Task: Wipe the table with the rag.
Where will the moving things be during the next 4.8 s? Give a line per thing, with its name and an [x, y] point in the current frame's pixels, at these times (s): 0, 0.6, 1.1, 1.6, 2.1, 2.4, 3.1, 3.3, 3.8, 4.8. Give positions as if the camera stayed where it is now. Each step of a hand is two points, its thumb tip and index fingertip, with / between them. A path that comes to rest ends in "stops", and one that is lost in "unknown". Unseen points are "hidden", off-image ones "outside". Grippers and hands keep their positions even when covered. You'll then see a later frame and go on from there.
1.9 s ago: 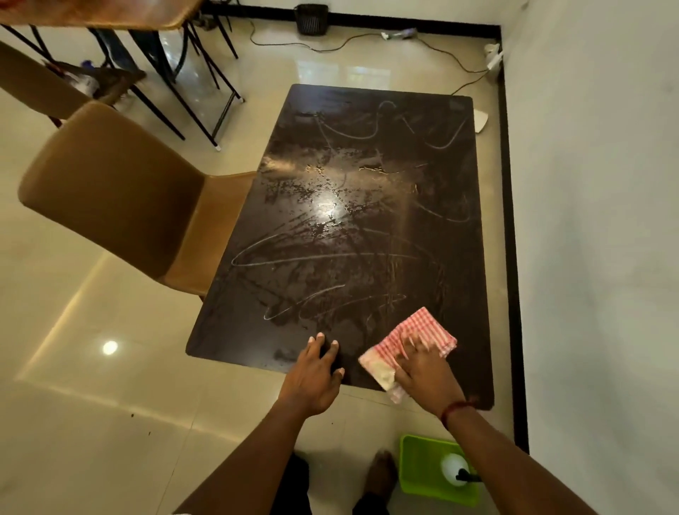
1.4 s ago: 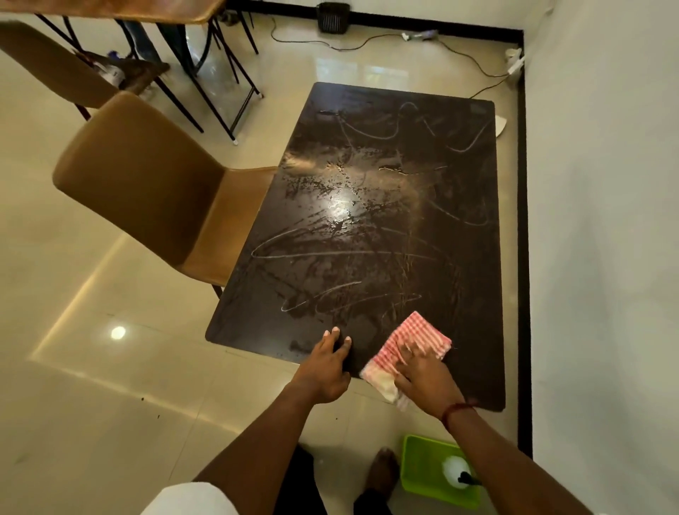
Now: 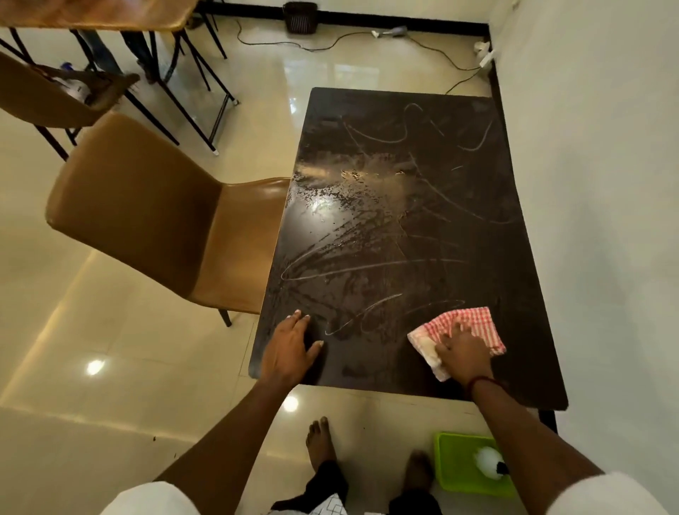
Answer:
red and white checkered rag: [457, 339] [436, 333] [412, 335] [383, 331] [353, 331] [354, 325] [310, 352] [327, 321] [301, 319] [336, 289]
left hand: [322, 339]/[305, 311] [304, 333]/[292, 312] [296, 336]/[291, 311] [289, 339]/[290, 311] [283, 344]/[289, 312] [281, 345]/[288, 312] [260, 340]/[268, 312] [251, 341]/[259, 314] [241, 320]/[256, 312] [270, 309]/[264, 299]
right hand: [438, 343]/[447, 335] [414, 338]/[421, 325] [389, 344]/[396, 329] [363, 340]/[371, 326] [336, 343]/[343, 329] [342, 339]/[343, 326] [303, 373]/[299, 356] [316, 332]/[317, 320] [290, 329]/[293, 321] [323, 294]/[328, 290]

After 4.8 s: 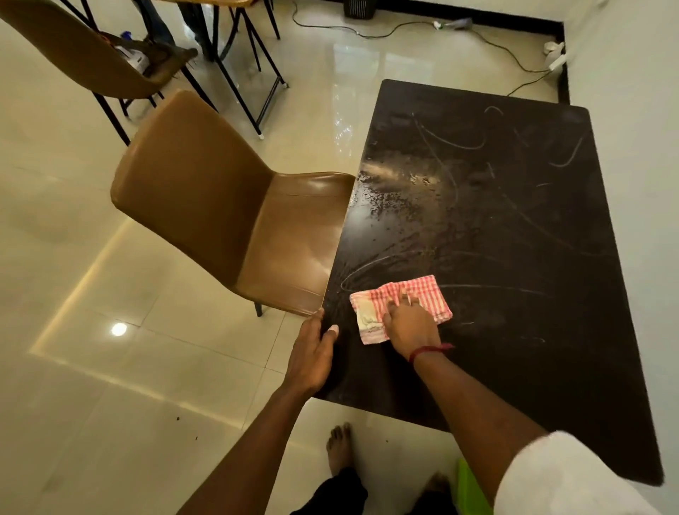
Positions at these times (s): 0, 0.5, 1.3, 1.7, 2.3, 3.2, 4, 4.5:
red and white checkered rag: [400, 308] [436, 326] [482, 321] [513, 336] [552, 347] [582, 326] [519, 311] [497, 301]
left hand: [334, 324]/[324, 309] [375, 341]/[347, 308] [412, 349]/[385, 306] [412, 349]/[385, 304] [502, 373]/[480, 320] [501, 385]/[479, 324] [436, 332]/[401, 301] [426, 319]/[399, 301]
right hand: [387, 312]/[390, 306] [420, 333]/[423, 322] [459, 327]/[467, 296] [501, 345]/[493, 312] [528, 352]/[531, 321] [561, 334]/[557, 303] [504, 323]/[492, 296] [482, 308]/[477, 280]

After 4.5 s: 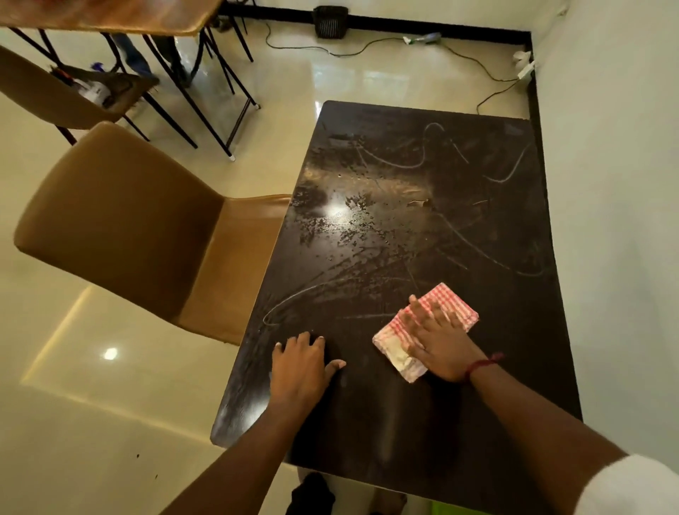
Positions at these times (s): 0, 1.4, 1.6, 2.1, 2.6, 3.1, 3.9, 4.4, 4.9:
red and white checkered rag: [425, 330] [317, 306] [299, 309] [298, 283] [288, 286] [342, 273] [431, 278] [454, 296] [486, 306]
left hand: [343, 356]/[321, 336] [274, 349]/[252, 292] [273, 351]/[249, 288] [269, 332]/[238, 285] [259, 306]/[235, 288] [290, 301]/[260, 280] [341, 323]/[314, 281] [394, 319]/[368, 273] [395, 330]/[373, 279]
right hand: [409, 339]/[407, 308] [291, 313]/[296, 286] [282, 321]/[279, 293] [275, 290]/[279, 264] [271, 300]/[268, 274] [326, 283]/[327, 258] [409, 285]/[414, 260] [433, 301]/[437, 274] [472, 314]/[468, 288]

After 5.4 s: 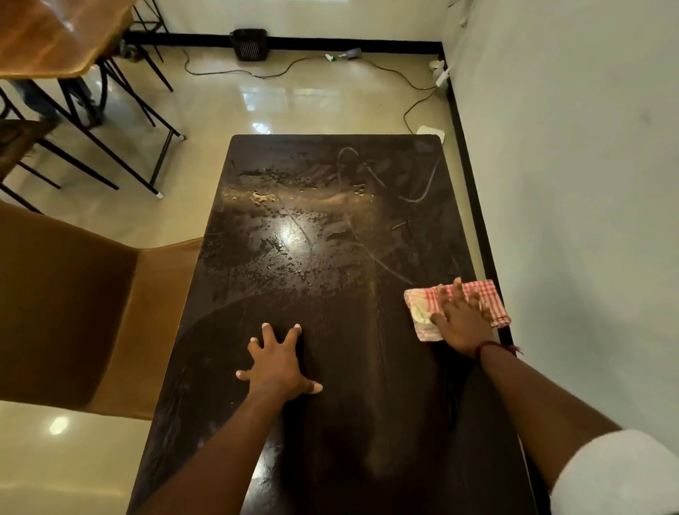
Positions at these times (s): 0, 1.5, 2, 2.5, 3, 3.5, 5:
red and white checkered rag: [456, 309] [378, 281] [341, 284] [302, 282] [265, 285] [219, 296] [315, 271]
left hand: [323, 389]/[298, 323] [302, 347]/[280, 299] [239, 338]/[216, 310] [222, 336]/[187, 313] [222, 337]/[186, 312] [195, 351]/[185, 319] [245, 310]/[238, 286]
right hand: [435, 313]/[442, 286] [354, 285]/[361, 263] [318, 290]/[325, 266] [278, 290]/[285, 269] [243, 295]/[249, 272] [200, 313]/[202, 290] [296, 279]/[302, 255]

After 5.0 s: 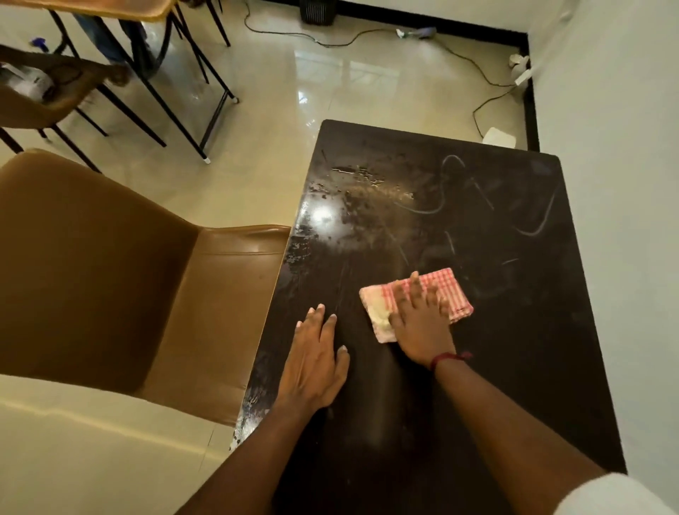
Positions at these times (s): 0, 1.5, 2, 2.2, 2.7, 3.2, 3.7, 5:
red and white checkered rag: [416, 304] [536, 353] [471, 373] [436, 405] [364, 414] [437, 506] outside outside
left hand: [343, 342]/[333, 309] [437, 346]/[418, 313] [368, 395]/[356, 359] [330, 417]/[321, 376] [232, 466]/[231, 419] outside/[235, 465] outside outside
right hand: [394, 309]/[400, 280] [518, 362]/[513, 330] [446, 384]/[451, 349] [422, 430]/[408, 383] [333, 423]/[346, 385] [402, 508]/[422, 471] outside outside

